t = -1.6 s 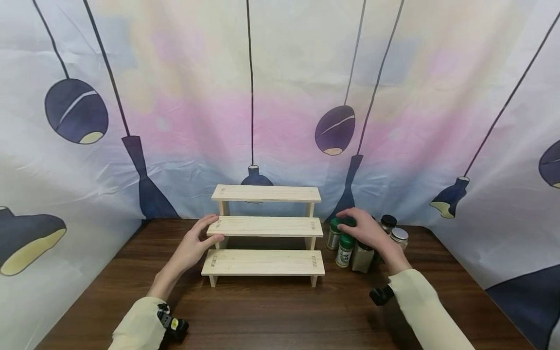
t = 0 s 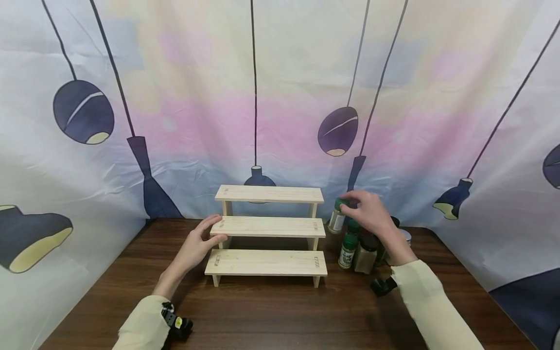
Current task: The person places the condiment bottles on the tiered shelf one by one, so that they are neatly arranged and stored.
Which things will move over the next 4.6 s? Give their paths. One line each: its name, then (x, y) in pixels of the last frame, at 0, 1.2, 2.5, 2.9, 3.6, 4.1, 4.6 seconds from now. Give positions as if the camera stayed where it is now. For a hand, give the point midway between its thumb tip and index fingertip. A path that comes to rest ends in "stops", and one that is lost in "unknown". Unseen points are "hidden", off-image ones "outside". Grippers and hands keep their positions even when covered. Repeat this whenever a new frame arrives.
green-capped bottle of beige spice: (338, 216) (309, 191) (256, 181) (249, 179) stops
right hand: (333, 203) (301, 178) (245, 167) (237, 165) (236, 164) (250, 165) (262, 175)

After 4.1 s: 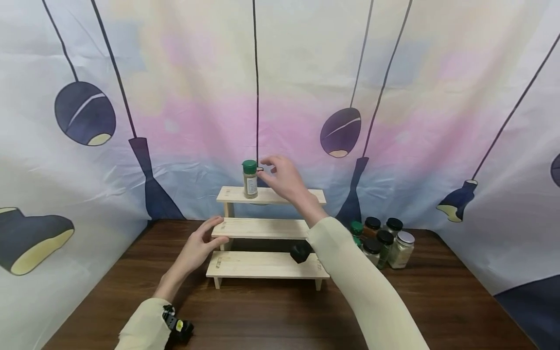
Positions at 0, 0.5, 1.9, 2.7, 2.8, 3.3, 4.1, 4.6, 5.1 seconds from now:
right hand: (252, 167) (264, 176) (303, 209) (325, 212) (328, 212) (341, 215) (348, 222) stops

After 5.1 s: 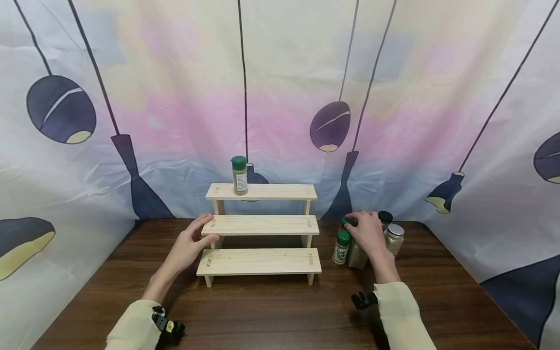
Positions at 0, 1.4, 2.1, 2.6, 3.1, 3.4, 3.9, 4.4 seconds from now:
green-capped bottle of red spice: (346, 227) (343, 222) (341, 218) (338, 214) (333, 212) (329, 212) (319, 210) (306, 202)
right hand: (340, 221) (341, 212) (339, 207) (339, 202) (335, 200) (329, 201) (318, 196) (303, 189)

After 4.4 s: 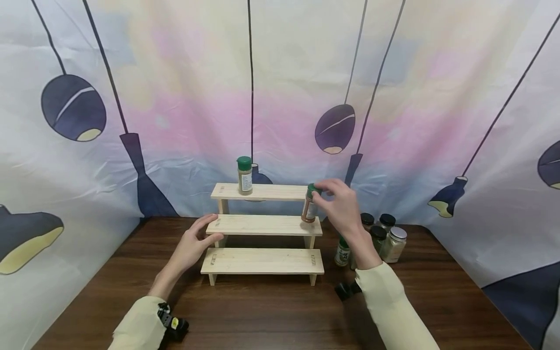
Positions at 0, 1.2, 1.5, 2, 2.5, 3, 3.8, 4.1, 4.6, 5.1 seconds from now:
green-capped bottle of red spice: (311, 203) (277, 180) (273, 178) stops
right hand: (307, 190) (268, 165) (265, 163) (261, 163) (261, 163) (262, 162) (274, 172) (276, 178) (287, 188) (301, 202)

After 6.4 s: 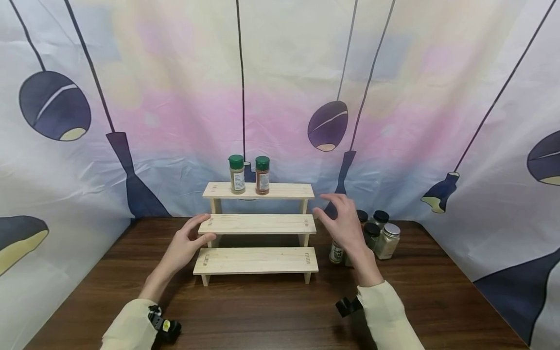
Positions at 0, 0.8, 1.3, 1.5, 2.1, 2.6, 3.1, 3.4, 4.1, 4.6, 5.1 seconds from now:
black-lidded jar of orange-brown spice: (361, 220) (361, 220) (361, 220) (361, 220) (361, 220) (357, 222) (356, 223) (355, 224) (353, 224) (352, 220) (351, 216)
right hand: (310, 204) (343, 203) (346, 208) (347, 208) (351, 212) (352, 215) (351, 217) (352, 216) (349, 216) (350, 213) (348, 207)

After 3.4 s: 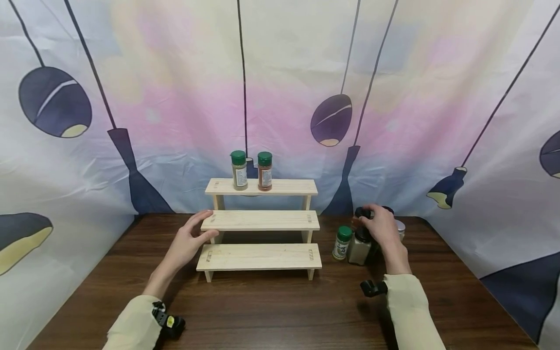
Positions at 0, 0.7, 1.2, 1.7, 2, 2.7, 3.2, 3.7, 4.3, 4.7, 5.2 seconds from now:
black-lidded jar of orange-brown spice: (359, 221) (357, 221) (356, 218) (355, 213) (352, 211) (348, 208) (338, 206) (323, 199) (303, 185) (289, 178) (286, 172)
right hand: (356, 212) (353, 212) (354, 209) (352, 203) (351, 199) (348, 197) (336, 195) (320, 185) (299, 173) (286, 164) (280, 157)

